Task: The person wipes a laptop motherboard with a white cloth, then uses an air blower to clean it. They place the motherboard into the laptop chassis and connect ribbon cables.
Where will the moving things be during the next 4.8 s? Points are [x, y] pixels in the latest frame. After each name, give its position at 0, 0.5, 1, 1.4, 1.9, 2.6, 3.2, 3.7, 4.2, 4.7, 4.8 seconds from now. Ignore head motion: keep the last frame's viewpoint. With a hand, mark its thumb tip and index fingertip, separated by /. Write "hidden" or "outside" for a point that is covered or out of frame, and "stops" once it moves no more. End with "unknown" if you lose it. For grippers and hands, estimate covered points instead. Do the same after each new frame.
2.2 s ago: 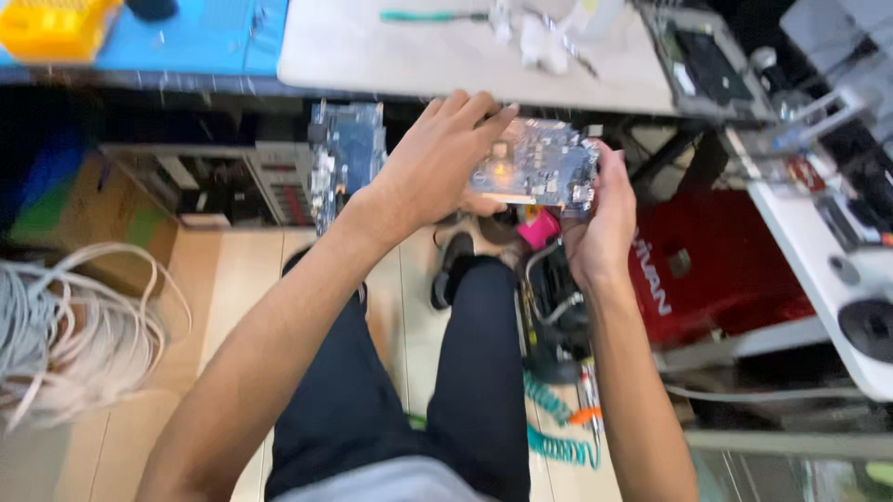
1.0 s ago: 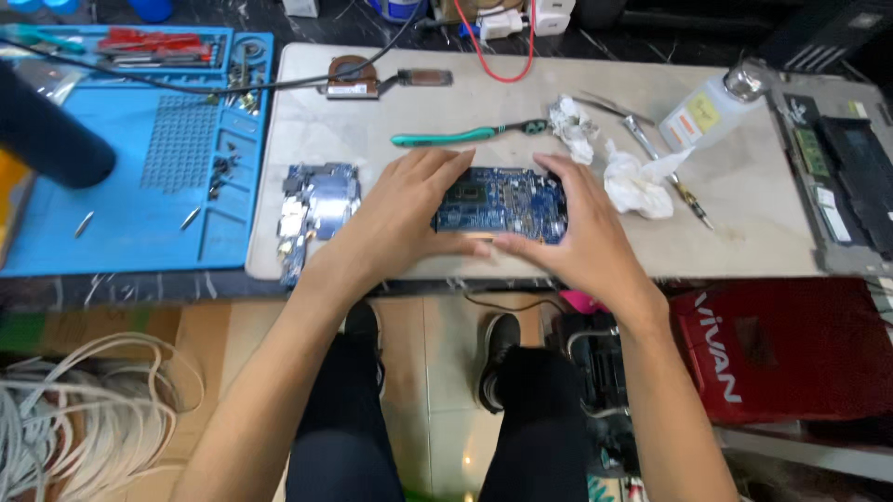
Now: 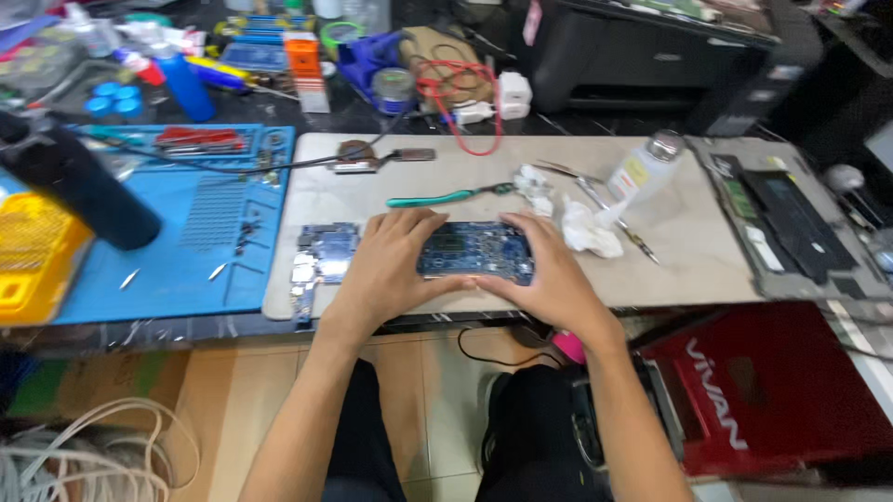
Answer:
green toothbrush: [452, 197] [452, 197] [452, 197] [452, 197] [452, 197] [444, 177] [419, 179] stops
small crumpled white tissue: [534, 187] [534, 187] [534, 187] [534, 187] [534, 187] [540, 165] [520, 120] [557, 108] [539, 133] [557, 137] [557, 137]
large crumpled white tissue: [592, 230] [592, 230] [592, 230] [592, 230] [592, 230] [592, 230] [592, 230] [518, 141] [519, 124] [522, 131] [522, 131]
left hand: [473, 290]/[447, 218] [468, 291]/[445, 225] [470, 284]/[445, 222] [470, 285]/[446, 223] [464, 288]/[442, 219] [421, 199]/[439, 172] [520, 195]/[504, 168] [500, 154]/[497, 144] [496, 136]/[519, 110] [429, 205]/[484, 162] [448, 242]/[495, 187]
right hand: [477, 290]/[500, 219] [475, 288]/[499, 224] [478, 286]/[499, 223] [476, 285]/[496, 219] [499, 236]/[514, 205] [541, 178]/[539, 164] [535, 100]/[519, 100] [573, 93]/[568, 89] [549, 151]/[533, 139] [514, 211]/[485, 195] [491, 224]/[481, 199]

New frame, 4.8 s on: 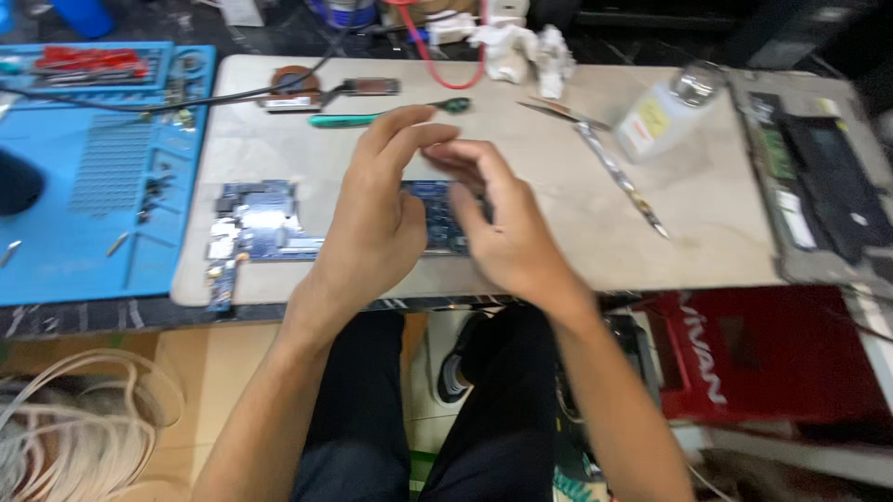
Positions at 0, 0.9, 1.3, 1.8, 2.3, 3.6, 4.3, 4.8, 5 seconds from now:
blue laptop motherboard: [363, 220] [363, 220] [363, 220] [363, 220] [363, 220] [269, 123] [295, 154] [250, 133] [233, 141]
left hand: [394, 209]/[453, 136] [749, 252]/[791, 215] [734, 239]/[761, 186] [590, 260]/[593, 170] [386, 262]/[330, 172] [332, 188]/[287, 19] [371, 217]/[332, 46] [336, 196]/[276, 13] [329, 201]/[256, 27]
right hand: [450, 185]/[436, 150] [841, 239]/[850, 219] [787, 203]/[806, 185] [684, 215]/[685, 197] [533, 234]/[531, 190] [377, 312]/[391, 223] [421, 229]/[435, 178] [380, 190]/[387, 152] [292, 212]/[300, 165]

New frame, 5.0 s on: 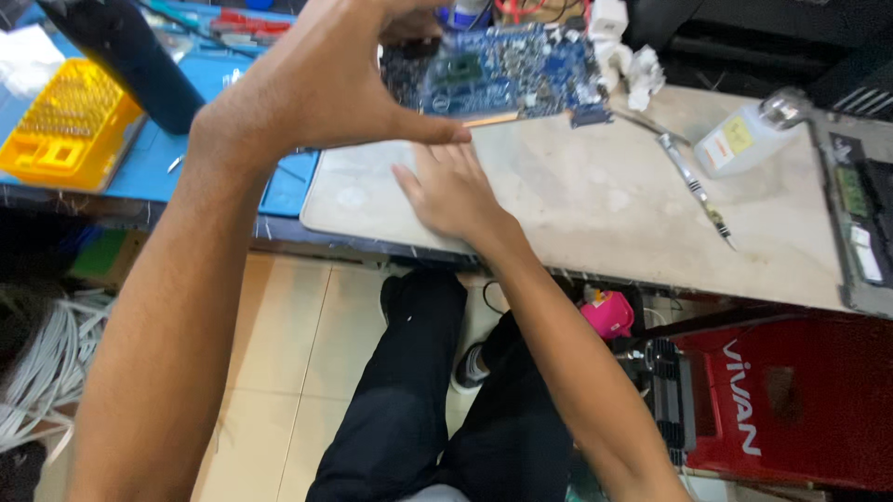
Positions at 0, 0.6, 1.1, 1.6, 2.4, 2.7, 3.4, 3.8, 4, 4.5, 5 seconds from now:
blue laptop motherboard: [402, 79] [417, 83] [435, 84] [439, 82] [427, 77] [428, 113] [472, 182] [479, 172] [480, 176] [470, 181] [470, 181]
green toothbrush: hidden hidden hidden hidden hidden [513, 76] [560, 92] stops
left hand: [462, 142]/outside [468, 150]/outside [480, 147]/outside [483, 137]/outside [477, 141]/outside [472, 178]/[479, 36] [502, 229]/[517, 132] [501, 223]/[517, 136] [502, 222]/[516, 139] [567, 224]/[585, 145] [719, 252]/[746, 213]
right hand: [396, 167]/[407, 131] [341, 319]/[340, 341] [405, 267]/[417, 200] [441, 237]/[431, 206] [476, 155]/[491, 156] [523, 99]/[532, 84] [584, 98]/[586, 80] [572, 121]/[571, 107] [559, 145]/[555, 130] [655, 146]/[660, 116] [732, 251]/[737, 229]

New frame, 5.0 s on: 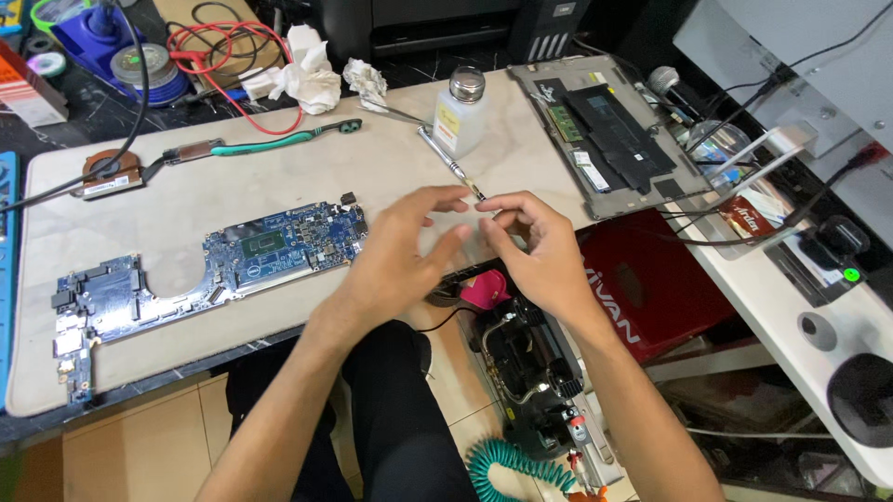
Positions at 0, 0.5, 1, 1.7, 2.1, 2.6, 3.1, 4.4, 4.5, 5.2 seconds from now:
blue laptop motherboard: [220, 268] [220, 268] [220, 268] [220, 268] [220, 268] [220, 268] [225, 257] hidden hidden [22, 280]
open laptop chassis: hidden hidden hidden outside outside [474, 17] [401, 165] [387, 233] [347, 238] [235, 243]
left hand: [465, 233]/[471, 190] [469, 235]/[473, 199] [413, 214]/[411, 170] [396, 202]/[396, 158] [397, 151]/[393, 110] [311, 198]/[289, 145] [266, 283]/[224, 202] unknown
right hand: [483, 223]/[477, 203] [466, 231]/[463, 213] outside outside outside [571, 61]/[560, 73] [507, 208]/[502, 206] [481, 272]/[498, 262] [430, 279]/[457, 248] [312, 272]/[340, 284]

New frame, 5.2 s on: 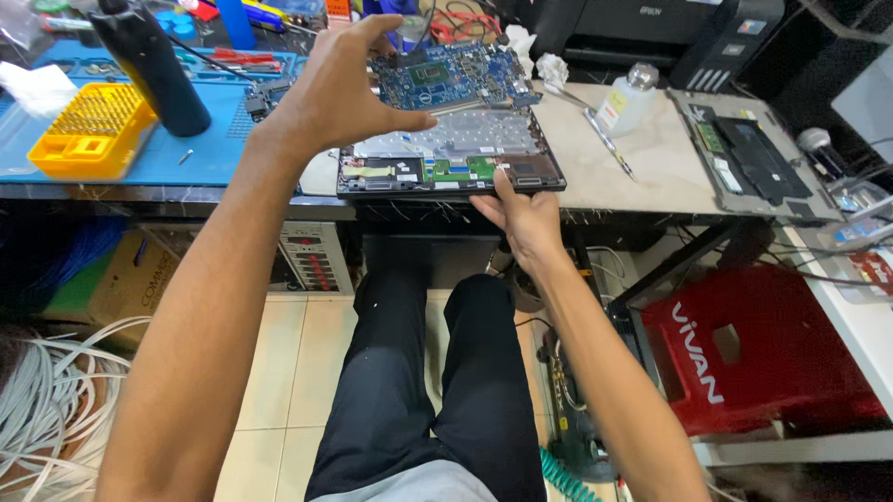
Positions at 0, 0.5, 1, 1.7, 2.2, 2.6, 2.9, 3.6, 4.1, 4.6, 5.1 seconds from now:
blue laptop motherboard: [391, 84] [403, 92] [430, 104] [442, 109] [445, 120] [443, 126] [439, 125] [436, 118] stops
left hand: [431, 125]/[397, 19] [441, 129]/[410, 30] [462, 144]/[449, 39] [477, 152]/[468, 56] [376, 61]/[379, 16] [311, 95]/[327, 78] [322, 124]/[333, 100] [338, 140]/[335, 112] [340, 141]/[340, 118] stops
right hand: [495, 172]/[503, 195] [487, 192]/[558, 180] [547, 176]/[593, 154] [469, 151]/[460, 77] [489, 161]/[466, 83] [485, 161]/[465, 91] [480, 161]/[458, 89] [474, 149]/[457, 81] [467, 152]/[456, 86] stops

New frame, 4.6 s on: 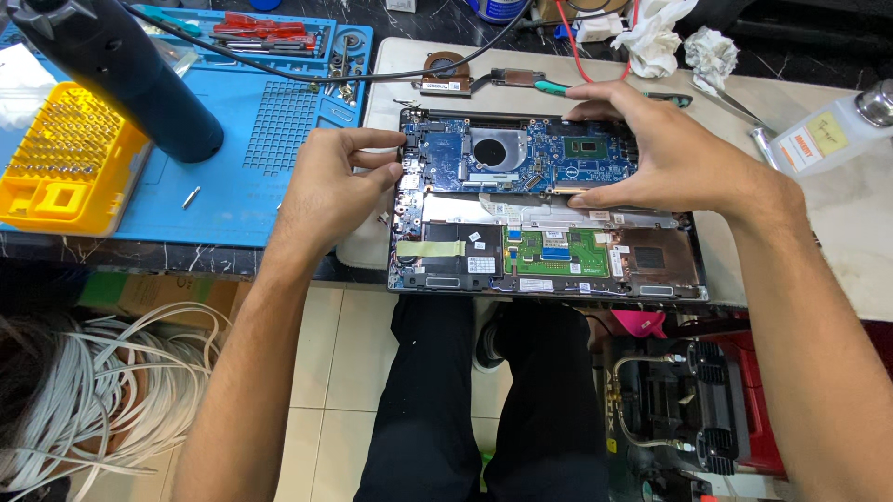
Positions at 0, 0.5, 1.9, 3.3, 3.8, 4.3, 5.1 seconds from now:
blue laptop motherboard: [539, 156] [534, 157] [535, 164] [539, 160] [552, 137] [548, 148] [539, 162]
left hand: [399, 170]/[408, 141] [402, 172]/[403, 137] [531, 219]/[534, 102] [539, 211]/[563, 109] [535, 184]/[579, 68] [536, 199]/[578, 88] [542, 211]/[580, 112]
right hand: [579, 207]/[568, 95] [574, 207]/[564, 93] [566, 214]/[560, 105] [644, 200]/[643, 96] unknown

